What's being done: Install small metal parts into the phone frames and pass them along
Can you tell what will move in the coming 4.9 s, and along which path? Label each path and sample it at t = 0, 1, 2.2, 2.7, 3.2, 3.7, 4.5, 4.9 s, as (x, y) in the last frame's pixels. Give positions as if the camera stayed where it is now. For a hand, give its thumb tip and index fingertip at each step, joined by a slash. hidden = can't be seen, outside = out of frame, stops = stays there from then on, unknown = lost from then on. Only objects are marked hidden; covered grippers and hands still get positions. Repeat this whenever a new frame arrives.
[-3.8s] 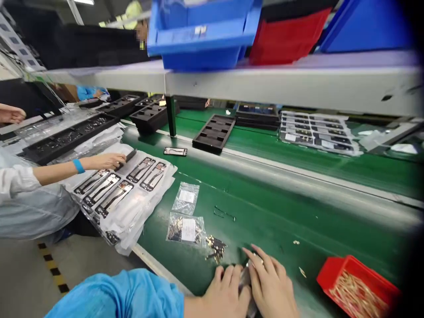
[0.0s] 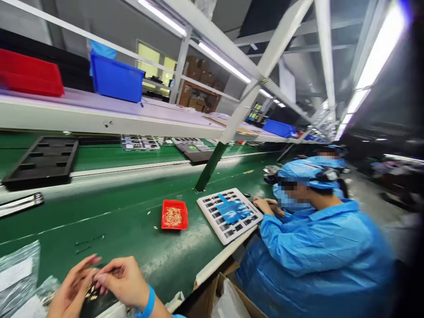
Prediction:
black phone frame with flex cable: (99, 302) (99, 302) (99, 302) (99, 302) (99, 302) (99, 302) outside outside
small metal part: hidden hidden hidden hidden hidden (117, 291) (117, 301) hidden
left hand: (96, 275)/(97, 265) (126, 274)/(123, 295) (127, 315)/(134, 315) (125, 315)/(132, 315) (117, 291)/(123, 295) (112, 291)/(117, 307) outside/(101, 301) outside
right hand: (98, 279)/(97, 283) (136, 273)/(129, 268) (150, 215)/(154, 217) (151, 212)/(154, 215) unknown

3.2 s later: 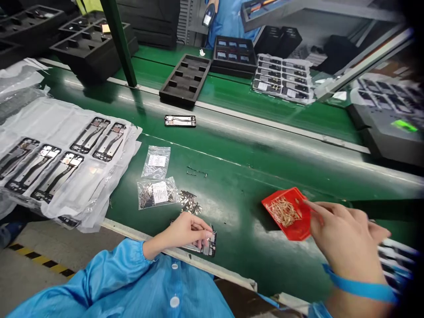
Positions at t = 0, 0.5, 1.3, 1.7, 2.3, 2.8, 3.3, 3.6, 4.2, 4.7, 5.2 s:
black phone frame with flex cable: (197, 239) (197, 239) (191, 239) (200, 244) (206, 244) (206, 245) (205, 238) (204, 237) (269, 140) stops
black phone frame with flex cable: (180, 121) (180, 121) (180, 121) (180, 121) (180, 121) (180, 121) (180, 121) (180, 121) (180, 121) (220, 131) (216, 226)
small metal part: hidden (213, 235) (204, 232) hidden hidden hidden hidden hidden hidden hidden hidden
left hand: (215, 237)/(213, 238) (215, 238)/(209, 244) (192, 255)/(195, 223) (194, 256)/(193, 237) (199, 259)/(205, 220) (202, 235)/(201, 222) (190, 228)/(191, 237) (193, 231)/(201, 235) (201, 149)/(202, 143) (231, 125)/(226, 123) (201, 223)/(187, 211)

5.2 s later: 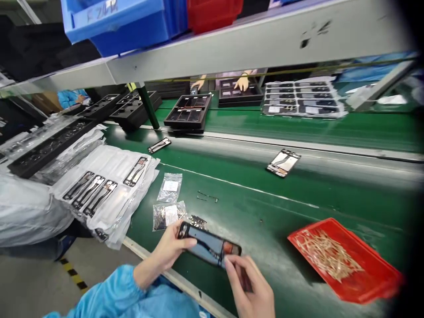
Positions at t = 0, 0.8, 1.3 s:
black phone frame with flex cable: (209, 246) (202, 267) (202, 262)
left hand: (199, 245)/(191, 233) (193, 261)/(187, 244) (193, 239)/(196, 234)
right hand: (226, 265)/(227, 260) (220, 231)/(222, 229) (214, 229)/(218, 234)

